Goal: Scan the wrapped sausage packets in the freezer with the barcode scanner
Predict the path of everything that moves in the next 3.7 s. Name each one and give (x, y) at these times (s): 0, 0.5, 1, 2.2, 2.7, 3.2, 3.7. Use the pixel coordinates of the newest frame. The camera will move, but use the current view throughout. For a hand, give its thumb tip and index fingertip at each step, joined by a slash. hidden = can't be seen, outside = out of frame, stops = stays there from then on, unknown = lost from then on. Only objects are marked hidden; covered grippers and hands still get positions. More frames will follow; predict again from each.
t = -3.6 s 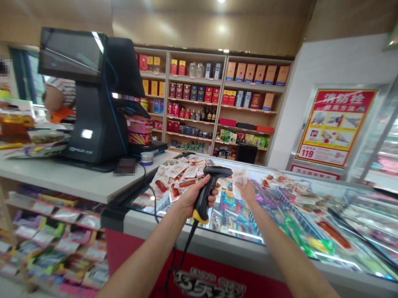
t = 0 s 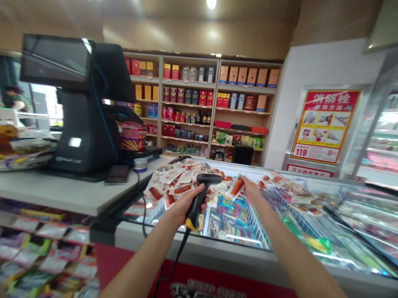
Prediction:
black and yellow barcode scanner: (200, 197) (199, 198) (186, 192) (215, 195) (199, 203) (187, 207) (177, 209)
wrapped sausage packet: (236, 188) (228, 190) (231, 181) hidden hidden hidden hidden
wrapped sausage packet: hidden hidden hidden hidden (259, 205) (249, 190) (213, 182)
left hand: (204, 186)/(209, 193) (203, 184)/(212, 193) (191, 180)/(196, 186) (220, 184)/(225, 190) (204, 189)/(211, 196) (192, 191)/(199, 202) (179, 188)/(191, 201)
right hand: (244, 176)/(240, 180) (233, 175)/(229, 182) (239, 171)/(234, 175) (301, 195)/(299, 194) (266, 202)/(269, 203) (246, 192)/(248, 190) (209, 187)/(211, 184)

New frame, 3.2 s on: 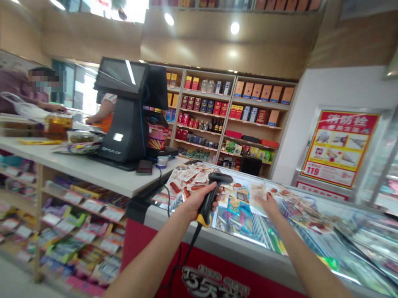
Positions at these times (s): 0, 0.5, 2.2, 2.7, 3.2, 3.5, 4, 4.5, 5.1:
black and yellow barcode scanner: (211, 195) (204, 196) (225, 192) (228, 195) (220, 197) (220, 196) (222, 193) (227, 191) (227, 191)
wrapped sausage packet: (258, 195) (227, 183) hidden hidden hidden hidden hidden hidden hidden
left hand: (215, 184)/(220, 194) (206, 180)/(214, 191) (228, 182)/(234, 188) (232, 184)/(238, 192) (223, 184)/(231, 193) (223, 182)/(231, 192) (227, 180)/(235, 189) (231, 180)/(239, 189) (232, 182)/(236, 188)
right hand: (255, 197)/(257, 196) (223, 186)/(225, 185) (276, 193)/(277, 194) (291, 212)/(296, 211) unknown

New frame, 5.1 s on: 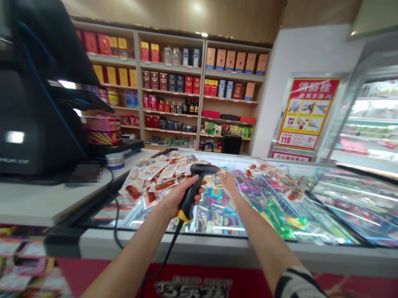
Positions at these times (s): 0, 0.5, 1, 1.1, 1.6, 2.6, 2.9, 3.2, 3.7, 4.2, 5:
black and yellow barcode scanner: (193, 190) (210, 192) (203, 194) (198, 194) (189, 197) (196, 191) (195, 192) (197, 193) (199, 193) (208, 196) (217, 192)
wrapped sausage packet: hidden hidden (249, 179) (241, 175) (229, 177) (229, 176) (219, 179) (222, 199) stops
wrapped sausage packet: hidden hidden hidden hidden hidden (249, 173) (249, 173) (249, 168) (239, 170) (235, 179) (231, 183)
left hand: (199, 177)/(205, 183) (216, 181)/(221, 186) (208, 180)/(215, 188) (203, 181)/(211, 188) (194, 180)/(203, 188) (201, 182)/(205, 187) (201, 181)/(205, 185) (201, 183)/(205, 189) (202, 182)/(208, 187) (213, 182)/(218, 191) (221, 178)/(228, 186)
right hand: (222, 174)/(225, 172) (288, 189)/(300, 190) (247, 178)/(252, 171) (240, 176)/(243, 169) (228, 177)/(231, 167) (229, 177)/(230, 170) (224, 172)/(224, 169) (246, 169)/(250, 170) (242, 175)/(242, 169) (232, 179)/(233, 171) (229, 185)/(229, 180)

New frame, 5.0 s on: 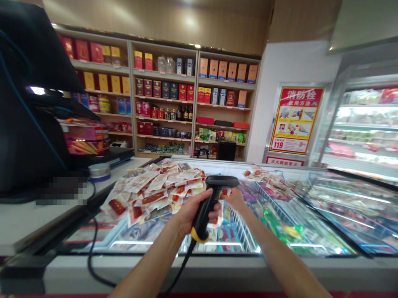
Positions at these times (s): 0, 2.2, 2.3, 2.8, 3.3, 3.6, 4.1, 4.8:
black and yellow barcode scanner: (208, 206) (208, 196) (209, 196) (280, 196) (283, 204) (265, 203) (260, 202) (298, 205)
wrapped sausage packet: hidden (252, 196) (252, 196) (262, 191) (246, 188) (220, 182) (213, 184) (220, 192)
left hand: (212, 190)/(220, 199) (210, 192)/(216, 200) (212, 190)/(218, 199) (265, 195)/(262, 185) (246, 188)/(243, 188) (219, 184)/(219, 181) (210, 187)/(210, 185) (267, 199)/(256, 195)
right hand: (223, 195)/(223, 189) (268, 180)/(265, 181) (269, 180)/(266, 181) (279, 189)/(273, 187) (278, 192)/(277, 201) (260, 188)/(257, 198) (255, 188)/(255, 198) (292, 193)/(294, 201)

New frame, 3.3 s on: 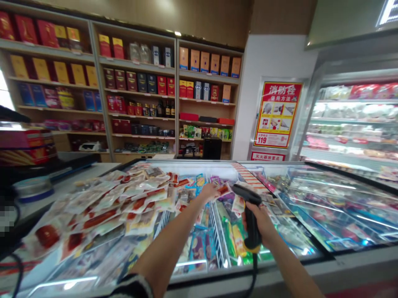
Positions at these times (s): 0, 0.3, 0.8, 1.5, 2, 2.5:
black and yellow barcode scanner: (250, 215) (227, 219) (222, 219) (266, 214) (269, 217) (267, 220)
wrapped sausage packet: (223, 190) (194, 187) (185, 192) (189, 201) stops
wrapped sausage packet: (244, 197) (244, 197) (244, 197) (244, 197) (243, 194) (231, 203)
left hand: (218, 194)/(216, 194) (186, 194)/(188, 190) (175, 198)/(177, 195) (238, 205)/(229, 201) (243, 200)/(235, 199) (222, 197)/(222, 198)
right hand: (245, 202)/(244, 211) (223, 202)/(220, 213) (217, 202)/(217, 214) (261, 200)/(262, 210) (264, 204)/(264, 213) (261, 206)/(261, 213)

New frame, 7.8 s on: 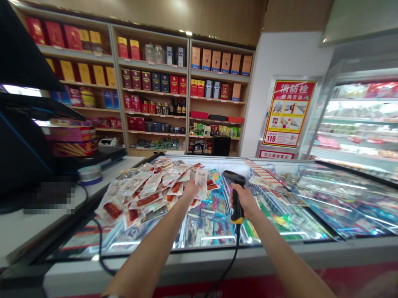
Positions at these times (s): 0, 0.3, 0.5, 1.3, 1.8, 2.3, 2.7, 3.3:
black and yellow barcode scanner: (236, 195) (266, 200) (276, 203) (234, 200) (231, 202) (230, 202) (244, 196) (237, 188)
wrapped sausage packet: hidden (255, 207) (255, 206) (203, 180) (200, 183) (199, 181) hidden hidden
left hand: (203, 183)/(202, 183) (210, 188)/(207, 178) (249, 205)/(242, 197) (199, 178)/(201, 182) (196, 179)/(198, 183) (195, 179)/(197, 182) (199, 173)/(200, 172) (221, 186)/(224, 189)
right hand: (232, 184)/(232, 193) (259, 189)/(261, 196) (270, 193)/(272, 200) (228, 187)/(227, 198) (225, 189)/(225, 197) (223, 188)/(222, 200) (239, 184)/(241, 193) (236, 179)/(235, 183)

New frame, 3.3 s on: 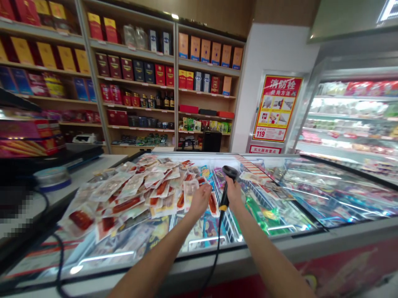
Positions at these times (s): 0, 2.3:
black and yellow barcode scanner: (228, 187) (189, 184)
wrapped sausage packet: (212, 203) (201, 180)
left hand: (211, 186)/(214, 188) (191, 182)/(193, 181)
right hand: (226, 177)/(225, 181) (240, 181)/(243, 176)

